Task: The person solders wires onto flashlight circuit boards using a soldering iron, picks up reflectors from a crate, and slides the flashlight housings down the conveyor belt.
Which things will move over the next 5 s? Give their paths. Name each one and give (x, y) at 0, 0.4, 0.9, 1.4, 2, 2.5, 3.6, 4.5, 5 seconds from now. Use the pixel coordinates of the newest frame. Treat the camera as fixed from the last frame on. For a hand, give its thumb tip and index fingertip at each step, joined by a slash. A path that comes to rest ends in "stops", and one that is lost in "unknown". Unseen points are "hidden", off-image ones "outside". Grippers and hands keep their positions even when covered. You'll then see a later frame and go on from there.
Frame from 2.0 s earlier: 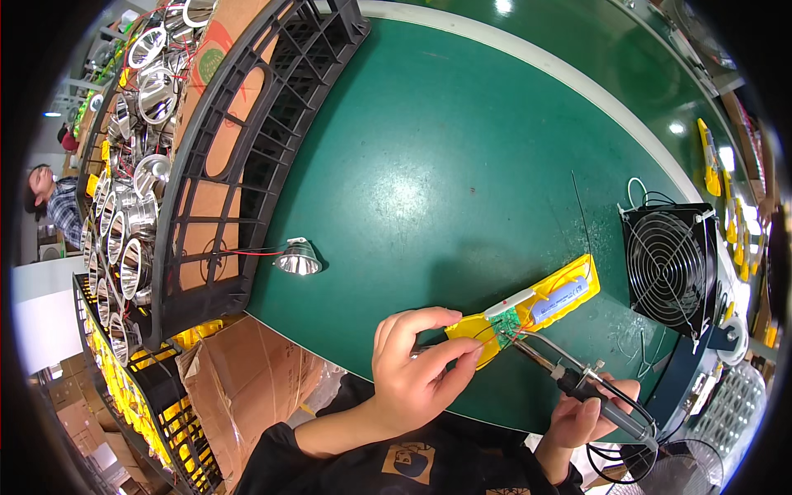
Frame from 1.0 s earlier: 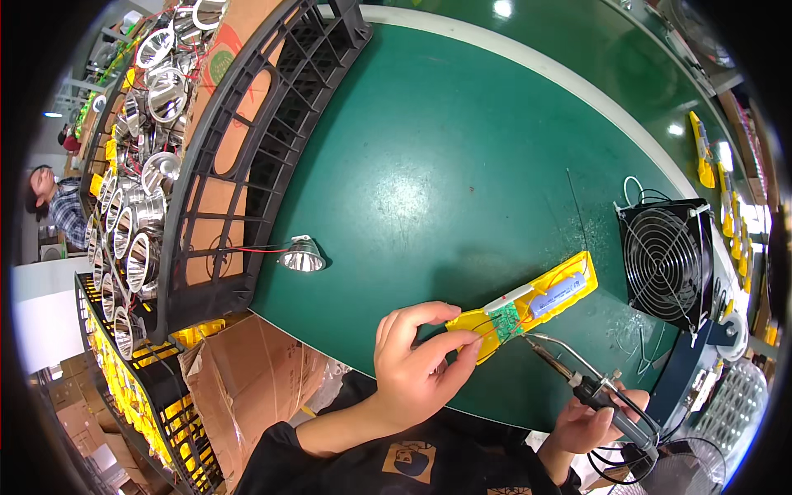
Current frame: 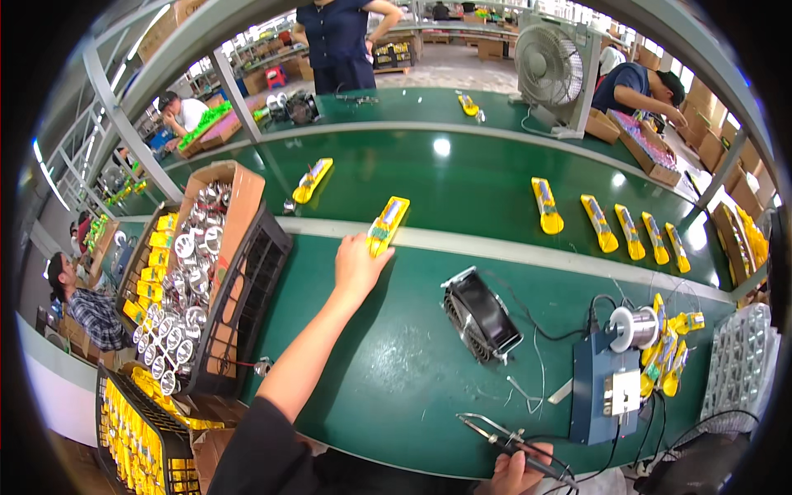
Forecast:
soldering iron: (514, 445) (511, 441) (524, 439) (517, 425) (517, 430) (505, 435) (485, 416) (437, 414) (438, 414)
yellow flashlight housing: (389, 224) (382, 178) stops
yellow flashlight housing: (547, 205) (547, 205) (499, 206) (368, 375) (374, 376) (374, 376) (374, 376) (381, 374) (381, 374)
silver reflector with wires: (264, 366) (264, 366) (264, 366) (264, 366) (288, 371) (308, 401) (331, 428) hidden hidden
left hand: (389, 252)/(368, 241) (462, 182)/(441, 171) (480, 216)/(474, 221) (357, 405)/(351, 409) (276, 357)/(277, 351) (336, 396)/(335, 393) (361, 422)/(357, 417) (373, 419)/(364, 416) (373, 420)/(364, 416)
right hand: (515, 454)/(523, 448) (517, 447)/(520, 445) (531, 446)/(538, 440) (531, 442)/(535, 436) (528, 434)/(535, 427) (511, 438)/(525, 430) (487, 418)/(510, 412) (436, 414)/(462, 410) (436, 413)/(465, 411)

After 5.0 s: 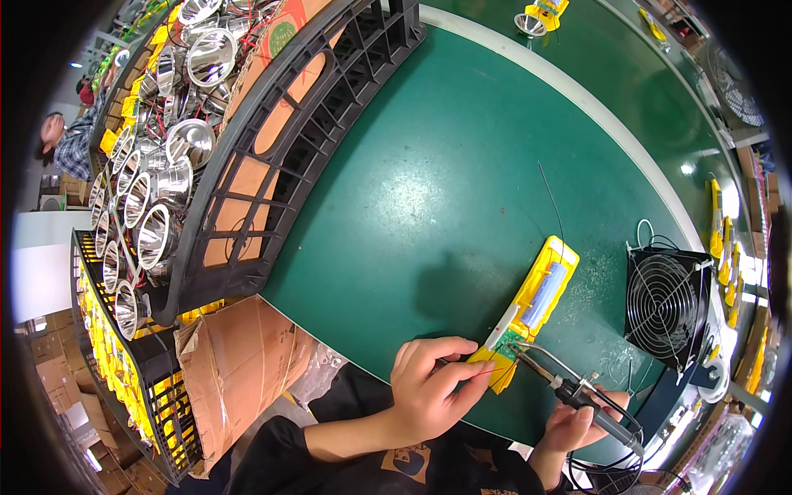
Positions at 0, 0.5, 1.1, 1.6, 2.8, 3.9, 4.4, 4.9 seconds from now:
soldering iron: (575, 396) (573, 397) (600, 413) (593, 413) (574, 404) (588, 407) (593, 421) (599, 428)
yellow flashlight housing: (530, 312) (529, 313) (530, 313) (528, 313) (529, 308) (528, 311) (523, 312) (560, 207)
silver reflector with wires: hidden hidden hidden (442, 370) (445, 368) (447, 364) (503, 236) (537, 122)
left hand: (481, 367)/(478, 365) (482, 365)/(478, 364) (480, 365)/(479, 361) (483, 373)/(481, 371) (486, 368)/(484, 369) (488, 366)/(485, 367) (486, 357)/(478, 357) (537, 257)/(522, 216)
right hand: (592, 410)/(596, 397) (584, 406)/(596, 400) (608, 427)/(613, 422) (604, 427)/(607, 418) (591, 417)/(597, 404) (605, 420)/(604, 409) (608, 434)/(608, 425) (602, 436)/(604, 425)

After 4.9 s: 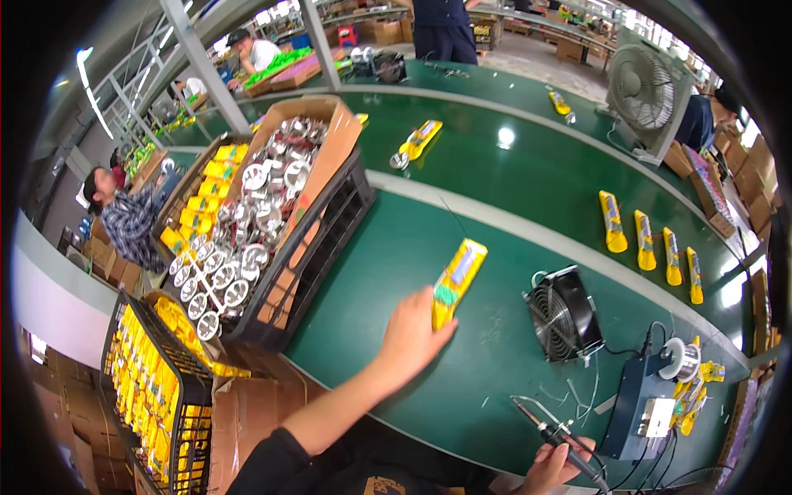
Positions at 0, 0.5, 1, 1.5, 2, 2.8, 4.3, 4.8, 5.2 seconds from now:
soldering iron: (559, 441) (554, 432) (536, 402) (543, 396) (550, 390) (563, 416) (548, 425) (487, 401) (484, 403)
yellow flashlight housing: (457, 282) (461, 145) stops
yellow flashlight housing: (613, 222) (613, 222) (562, 213) (414, 354) (419, 351) (419, 351) (419, 351) (428, 353) (430, 354)
silver reflector with wires: (432, 227) (441, 173) stops
bunch of silver reflectors: hidden hidden hidden hidden (275, 196) (313, 213) (343, 291) stops
left hand: (450, 319)/(432, 294) (531, 173)/(518, 162) (547, 227)/(540, 231) (383, 361)/(374, 358) (287, 220)/(278, 192) (304, 233)/(290, 195) (354, 358)/(358, 354) (405, 387)/(399, 389) (410, 392)/(402, 392)
right hand: (561, 444)/(568, 439) (553, 440)/(563, 433) (559, 437)/(563, 436) (571, 423)/(572, 420) (577, 421)/(579, 419) (576, 424)/(578, 424) (560, 430)/(568, 423) (490, 403)/(511, 398) (483, 405)/(508, 407)

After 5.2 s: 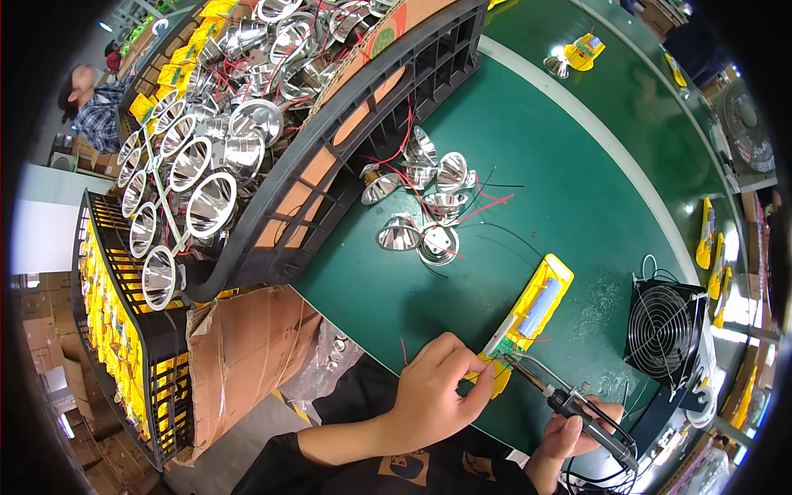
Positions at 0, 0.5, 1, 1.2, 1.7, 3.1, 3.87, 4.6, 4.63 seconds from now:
soldering iron: (568, 405) (566, 403) (567, 403) (567, 403) (588, 417) (568, 405) (566, 405) (587, 415) (587, 415)

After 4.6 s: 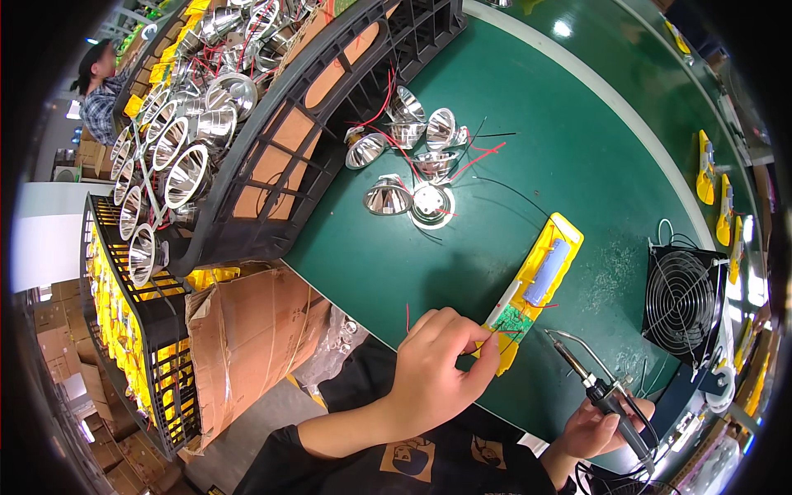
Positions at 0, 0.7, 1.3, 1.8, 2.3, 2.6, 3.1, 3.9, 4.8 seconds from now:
soldering iron: (603, 396) (602, 401) (604, 399) (593, 396) (604, 392) (608, 389) (608, 393) (606, 401) (560, 387)
yellow flashlight housing: (533, 291) (529, 289) (515, 302) (506, 296) stops
left hand: (489, 339)/(480, 342) (505, 359)/(502, 328) (459, 336)/(468, 331) (442, 335)/(452, 326) (469, 371)/(481, 368) (381, 328)/(375, 332) (381, 332)/(379, 332) (459, 343)/(455, 342) (462, 346)/(458, 345)
right hand: (616, 418)/(621, 411) (615, 420)/(620, 409) (618, 415)/(618, 401) (602, 406)/(611, 398) (614, 405)/(618, 391) (615, 403)/(625, 391) (618, 402)/(625, 392) (618, 413)/(622, 405) (571, 404)/(584, 386)

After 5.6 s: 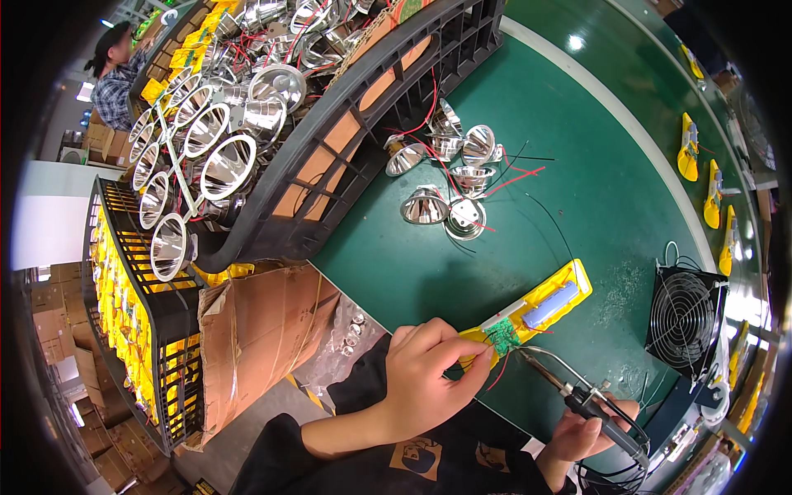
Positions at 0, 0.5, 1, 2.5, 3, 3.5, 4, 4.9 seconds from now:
soldering iron: (585, 405) (606, 423) (615, 435) (607, 436) (622, 433) (621, 421) (609, 422) (596, 395)
yellow flashlight housing: (530, 312) (533, 317) (607, 88) (601, 38) stops
yellow flashlight housing: (688, 146) (688, 146) (688, 146) (549, 304) stops
silver reflector with wires: (471, 179) (471, 179) (471, 179) (471, 179) (472, 172) (430, 328) hidden hidden
left hand: (481, 353)/(479, 350) (492, 367)/(488, 324) (604, 112)/(591, 88) (508, 383)/(510, 378) (492, 173)/(489, 164) (446, 309)/(443, 310) (491, 355)/(482, 355) (499, 353)/(492, 352)
right hand: (598, 417)/(602, 404) (615, 437)/(615, 428) (624, 448)/(620, 435) (611, 451)/(615, 441) (633, 446)/(632, 430) (630, 433)/(632, 423) (617, 441)/(626, 426) (604, 408)/(615, 403)

